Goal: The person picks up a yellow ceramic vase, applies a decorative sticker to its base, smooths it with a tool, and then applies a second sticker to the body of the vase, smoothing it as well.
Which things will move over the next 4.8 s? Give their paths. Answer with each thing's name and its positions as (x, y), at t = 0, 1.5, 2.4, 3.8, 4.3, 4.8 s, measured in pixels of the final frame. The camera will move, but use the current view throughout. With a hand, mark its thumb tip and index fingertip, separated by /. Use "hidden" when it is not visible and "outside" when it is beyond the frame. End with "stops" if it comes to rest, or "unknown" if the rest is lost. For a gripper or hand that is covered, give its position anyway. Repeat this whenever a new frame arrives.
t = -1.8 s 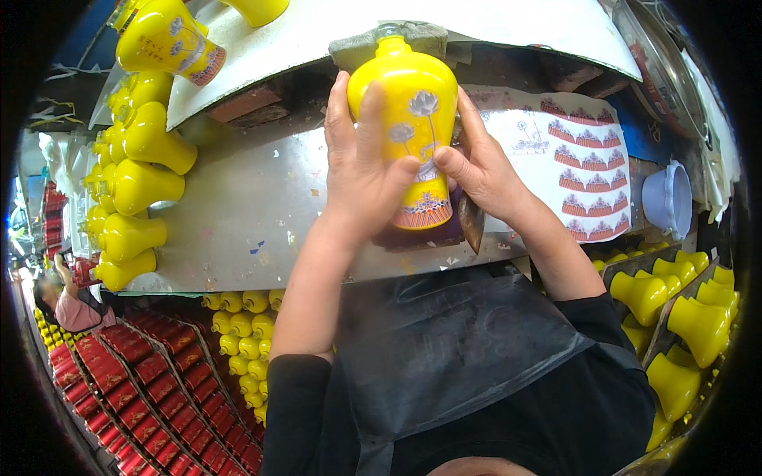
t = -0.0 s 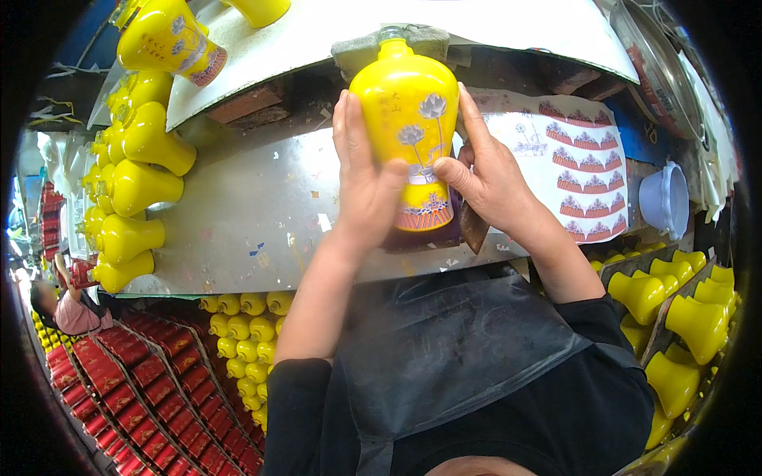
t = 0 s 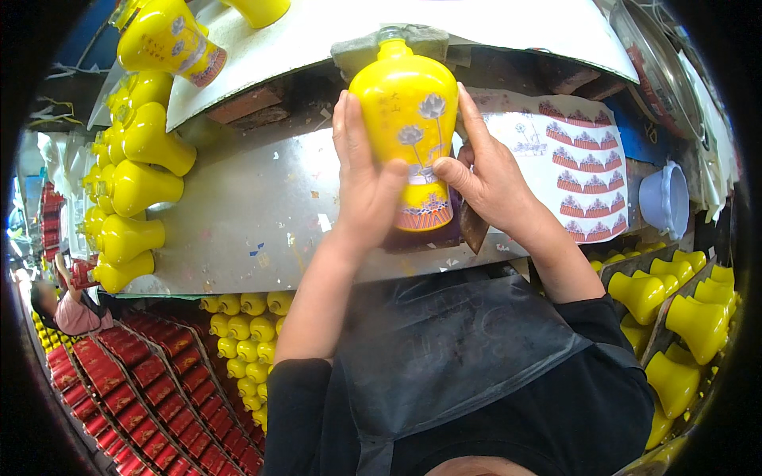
flat brown scraper: (474, 225) (478, 198) (477, 210) (470, 201) (470, 201) (490, 206)
left hand: (403, 161)/(347, 96) (349, 119)/(357, 71) (394, 166)/(355, 109) (421, 142)/(389, 80) (422, 154)/(357, 80) (397, 161)/(345, 108)
right hand: (434, 161)/(460, 91) (429, 133)/(445, 69) (435, 158)/(457, 69) (421, 142)/(435, 59) (427, 144)/(435, 63) (448, 137)/(450, 70)

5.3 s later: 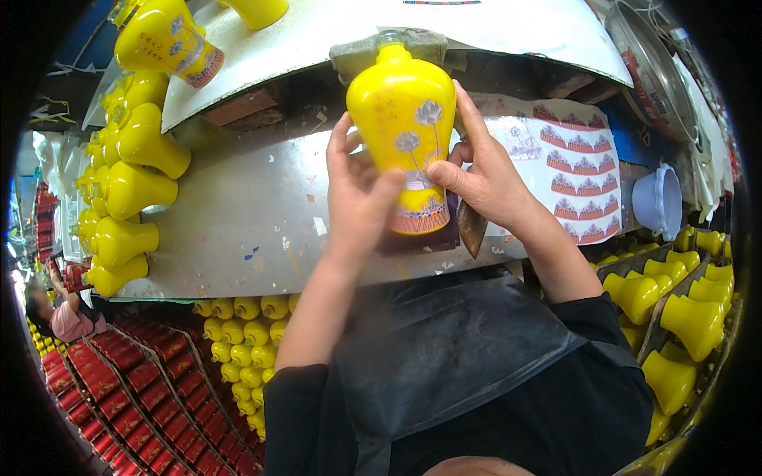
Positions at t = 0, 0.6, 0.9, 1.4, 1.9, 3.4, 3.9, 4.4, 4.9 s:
flat brown scraper: (470, 226) (475, 225) (473, 223) (473, 222) (472, 189) (469, 148) (469, 148) (463, 213) (468, 119)
left hand: (405, 167)/(344, 116) (406, 169)/(345, 116) (406, 168)/(344, 116) (401, 171)/(341, 120) (424, 167)/(347, 100) (387, 143)/(334, 106) (408, 167)/(332, 113) (414, 163)/(331, 119) (429, 173)/(336, 116)
right hand: (429, 167)/(454, 88) (433, 163)/(451, 89) (432, 162)/(449, 89) (437, 153)/(450, 85) (427, 117)/(436, 75) (469, 160)/(470, 134) (476, 122)/(463, 109) (428, 163)/(446, 88) (472, 115)/(465, 97)

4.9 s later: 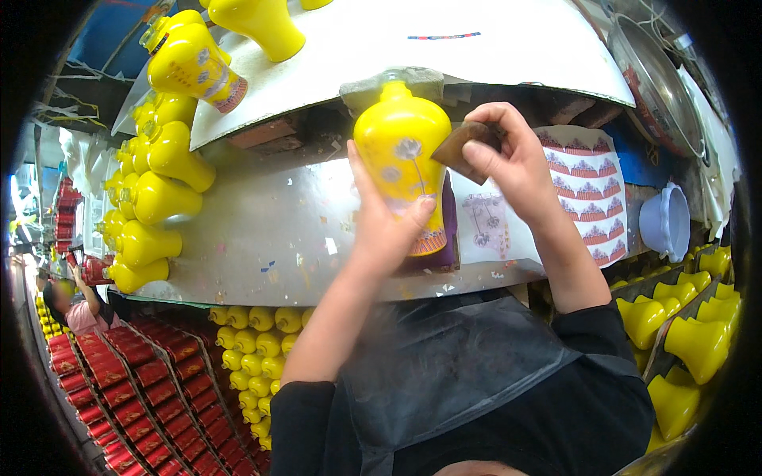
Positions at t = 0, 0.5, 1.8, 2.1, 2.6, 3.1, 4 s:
flat brown scraper: (464, 150) (443, 186) (422, 212) (411, 221) (385, 207) (423, 170) (458, 201)
left hand: (429, 200)/(348, 146) (359, 163)/(384, 134) (396, 196)/(364, 144) (382, 191)/(368, 146) (363, 191)/(368, 156) (431, 189)/(355, 128) (374, 127)/(376, 107)
right hand: (468, 146)/(461, 129) (452, 203)/(460, 203) (439, 238)/(425, 231) (434, 254)/(414, 243) (414, 242)/(386, 227) (449, 166)/(434, 143) (418, 153)/(401, 114)

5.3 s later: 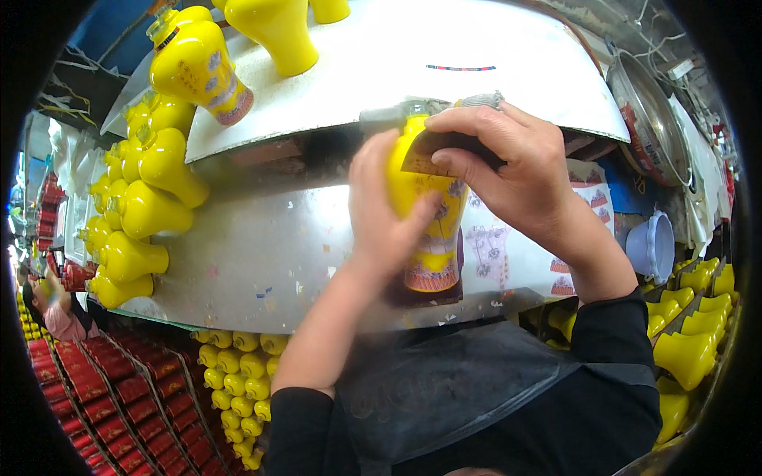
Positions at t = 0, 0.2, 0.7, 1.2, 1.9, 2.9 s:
flat brown scraper: (436, 154) (434, 175) (430, 229) (444, 229) (459, 229) (438, 141)
left hand: (436, 192)/(393, 134) (409, 150)/(397, 129) (374, 137)/(396, 127) (371, 148)/(397, 136) (413, 208)/(355, 162) (438, 201)/(370, 145)
right hand: (453, 143)/(443, 120) (463, 169)/(453, 154) (449, 246)/(428, 244) (450, 242)/(439, 228) (462, 226)/(476, 196) (444, 125)/(438, 103)

